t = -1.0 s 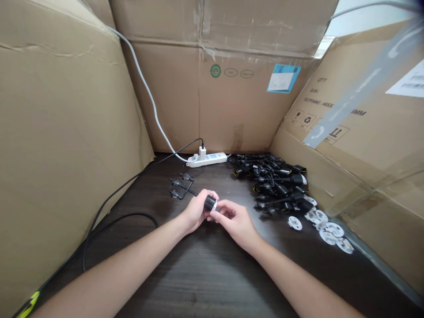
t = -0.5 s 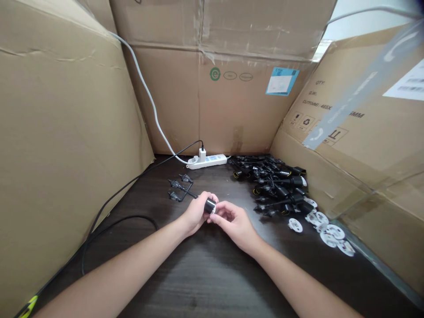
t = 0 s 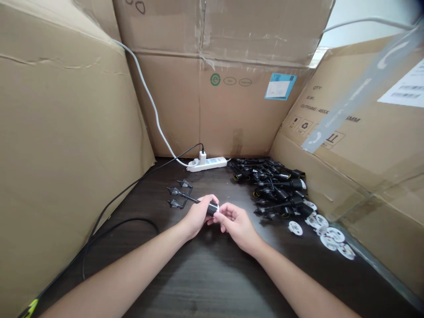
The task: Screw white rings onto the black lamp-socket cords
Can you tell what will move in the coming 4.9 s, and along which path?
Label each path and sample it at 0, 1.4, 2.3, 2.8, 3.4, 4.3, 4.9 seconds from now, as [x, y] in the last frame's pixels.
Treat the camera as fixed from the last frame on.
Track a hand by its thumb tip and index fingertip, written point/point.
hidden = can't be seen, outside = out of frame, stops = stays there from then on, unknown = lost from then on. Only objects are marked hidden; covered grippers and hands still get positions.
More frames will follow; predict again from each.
black lamp-socket cord with branched end: [211, 209] [216, 205] [234, 210] [236, 209] [234, 210] [236, 211] [235, 213]
small white ring: [218, 209] hidden [227, 209] [227, 209] [227, 209] [229, 211] [229, 213]
left hand: [215, 198]/[216, 205] [226, 208]/[224, 207] [230, 218]/[230, 217] [233, 212]/[228, 214] [232, 209]/[227, 211] [234, 210]/[229, 214] [234, 212]/[232, 219]
right hand: [213, 214]/[216, 218] [218, 214]/[215, 203] [236, 194]/[230, 206] [235, 195]/[230, 208] [232, 197]/[228, 209] stops

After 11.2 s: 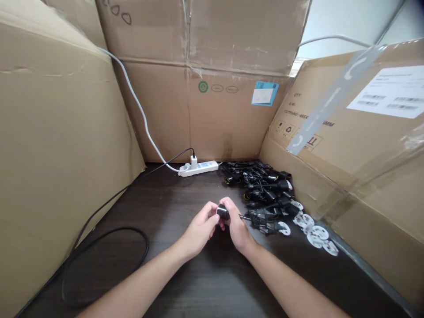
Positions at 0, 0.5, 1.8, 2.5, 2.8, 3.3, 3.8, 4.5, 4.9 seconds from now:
black lamp-socket cord with branched end: [224, 213] [217, 208] [217, 203] [217, 204] [218, 206] [219, 205] [219, 205] [218, 206] [215, 208]
small white ring: [217, 210] [209, 208] [212, 203] [210, 204] [212, 208] [213, 204] [212, 205] [211, 205] [208, 209]
left hand: [220, 214]/[220, 216] [212, 209]/[207, 216] [216, 207]/[215, 207] [214, 205]/[215, 208] [220, 211]/[216, 213] [217, 210]/[215, 210] [217, 211]/[218, 212] [215, 207]/[214, 212] [210, 203]/[207, 213]
right hand: [225, 200]/[220, 212] [211, 213]/[214, 204] [217, 200]/[218, 211] [216, 202]/[219, 214] [217, 203]/[219, 214] [219, 202]/[219, 213] [218, 203]/[220, 213] [214, 205]/[216, 213] [211, 209]/[214, 216]

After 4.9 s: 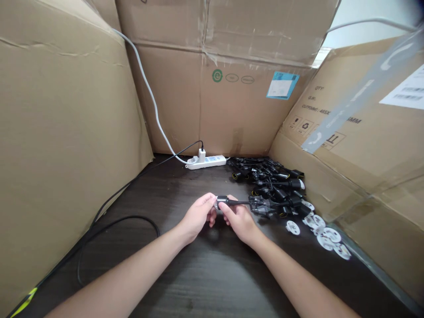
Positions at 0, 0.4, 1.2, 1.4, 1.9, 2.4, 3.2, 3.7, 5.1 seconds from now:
right hand: [220, 203]/[222, 209] [221, 201]/[223, 208] [222, 200]/[224, 209] [222, 201]/[224, 209] [222, 201]/[222, 209] [220, 204]/[220, 210] [216, 209]/[215, 202] [217, 209]/[218, 200] [220, 206]/[224, 199]

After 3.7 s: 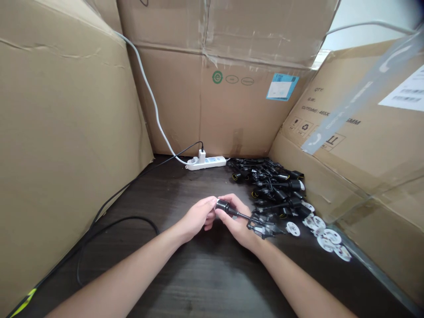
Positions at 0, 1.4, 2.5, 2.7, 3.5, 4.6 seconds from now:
small white ring: [216, 202] [219, 200] [223, 196] [221, 199] stops
left hand: [220, 198]/[215, 208] [221, 197]/[218, 207] [223, 199]/[224, 202] [223, 199]/[224, 203] [223, 203]/[224, 205] [223, 201]/[223, 207]
right hand: [217, 210]/[218, 201] [219, 207]/[224, 200] [223, 203]/[226, 196] [222, 204]/[225, 197] [223, 202]/[225, 199] [220, 206]/[224, 199]

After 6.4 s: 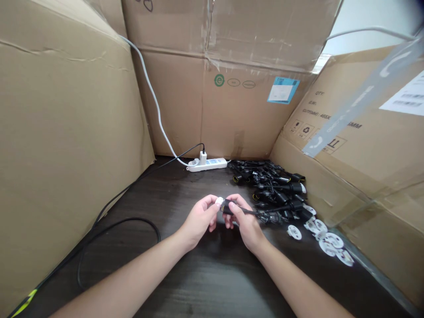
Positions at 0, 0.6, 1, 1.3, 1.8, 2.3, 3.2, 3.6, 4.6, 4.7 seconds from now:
right hand: [229, 202]/[226, 204] [228, 202]/[227, 201] [226, 205]/[226, 196] [226, 204]/[227, 195] [227, 203]/[226, 199] [229, 202]/[228, 198] [226, 204]/[224, 199] [225, 204]/[225, 199] [226, 203]/[223, 195] [224, 205]/[224, 194]

